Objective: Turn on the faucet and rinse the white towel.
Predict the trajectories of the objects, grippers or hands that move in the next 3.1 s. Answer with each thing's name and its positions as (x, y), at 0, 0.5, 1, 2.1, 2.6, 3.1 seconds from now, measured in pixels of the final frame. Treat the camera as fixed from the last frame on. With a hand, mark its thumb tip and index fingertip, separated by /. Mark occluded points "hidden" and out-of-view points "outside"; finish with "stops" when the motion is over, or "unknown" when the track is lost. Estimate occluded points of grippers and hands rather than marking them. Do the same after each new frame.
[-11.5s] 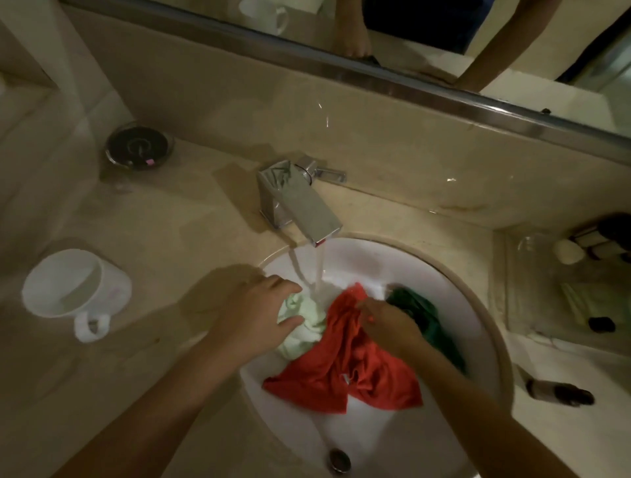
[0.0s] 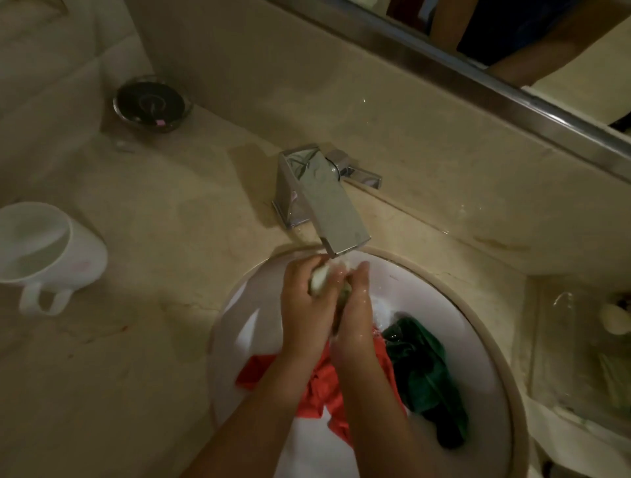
white towel: (330, 281) (333, 287) (336, 293) hidden (315, 260) hidden
left hand: (343, 266)/(334, 256) (314, 254)/(328, 270) (317, 282)/(321, 269) (320, 264)/(335, 272) (334, 248)/(319, 239) (319, 255)/(330, 260)

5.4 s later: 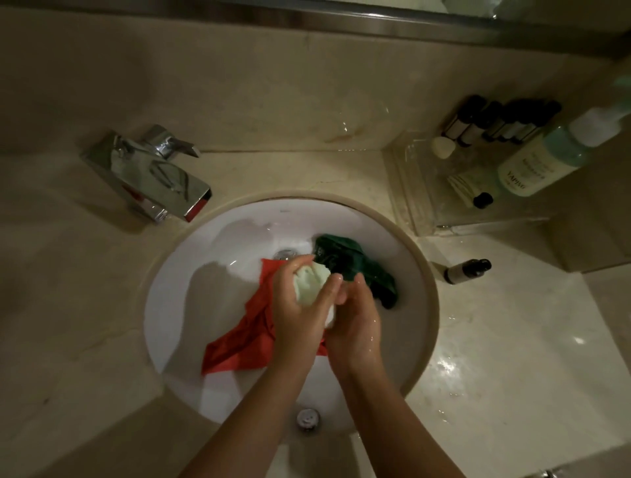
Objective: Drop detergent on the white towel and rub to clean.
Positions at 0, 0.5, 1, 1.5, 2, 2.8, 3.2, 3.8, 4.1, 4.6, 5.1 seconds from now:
white towel: (313, 288) (334, 293) (356, 299) (406, 330) (402, 344) (384, 356) (390, 312) (352, 317) (342, 318) (365, 354) (355, 348)
left hand: (339, 273)/(318, 257) (300, 257)/(313, 277) (355, 290)/(349, 275) (410, 327)/(384, 284) (341, 317)/(329, 280) (299, 402)/(307, 321) (315, 345)/(268, 283) (246, 305)/(242, 278) (265, 333)/(258, 295) (320, 312)/(322, 319) (349, 335)/(336, 303)

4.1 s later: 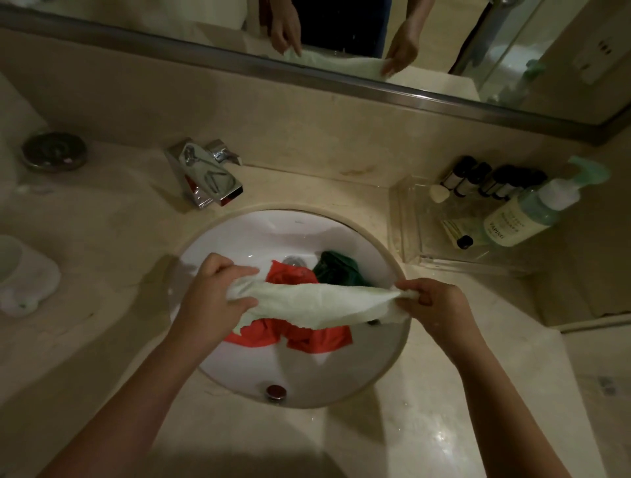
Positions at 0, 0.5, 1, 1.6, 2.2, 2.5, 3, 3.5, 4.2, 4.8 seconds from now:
white towel: (317, 304) (329, 335) (320, 325) (344, 345) (391, 360) (386, 347) (361, 324) (347, 331) (344, 331) (353, 334)
small dark detergent bottle: (440, 298) (440, 298) (440, 298) (440, 298) (438, 300) (446, 290) (420, 288) (398, 269) (388, 258) (399, 264)
left hand: (256, 301)/(258, 269) (300, 292)/(302, 302) (315, 309)/(314, 289) (342, 326)/(333, 290) (383, 322)/(375, 277) (377, 301)/(356, 257) (357, 305)/(315, 232) (338, 305)/(306, 229) (337, 306)/(310, 228) (344, 308)/(317, 228)
right hand: (399, 300)/(395, 283) (353, 295)/(359, 307) (342, 327)/(358, 299) (378, 295)/(369, 300) (419, 310)/(450, 292) (423, 295)/(434, 288) (406, 300)/(420, 273) (397, 279)/(394, 234) (373, 262)/(384, 236) (390, 268)/(401, 233)

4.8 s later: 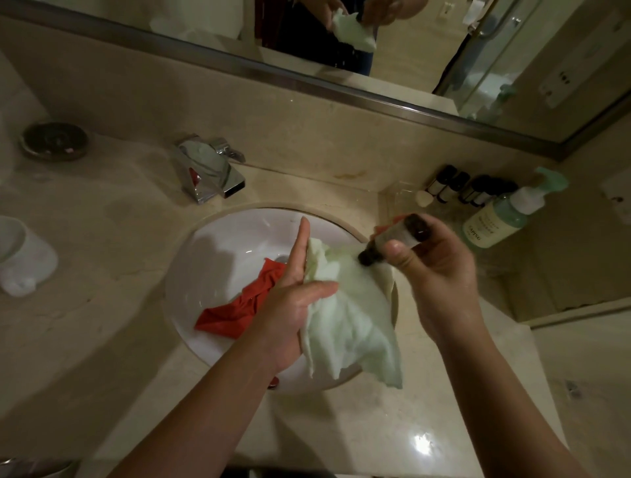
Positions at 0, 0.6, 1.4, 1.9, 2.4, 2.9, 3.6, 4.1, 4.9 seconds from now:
white towel: (350, 310) (347, 308) (347, 303) (349, 302) (352, 302) (352, 303) (350, 308) (371, 328) (358, 323)
small dark detergent bottle: (394, 240) (400, 240) (416, 228) (401, 237) (407, 226) (415, 220) (406, 275) (427, 283) (434, 299)
left hand: (343, 287)/(319, 216) (337, 284)/(314, 215) (339, 279)/(316, 207) (341, 281)/(318, 205) (344, 282)/(320, 206) (342, 282)/(322, 207) (350, 299)/(321, 216) (368, 317)/(355, 240) (348, 315)/(337, 251)
right hand: (386, 244)/(395, 218) (393, 243)/(401, 217) (424, 228)/(420, 206) (389, 239)/(400, 218) (396, 229)/(405, 205) (412, 218)/(415, 199) (408, 282)/(413, 270) (417, 296)/(415, 273) (417, 302)/(433, 290)

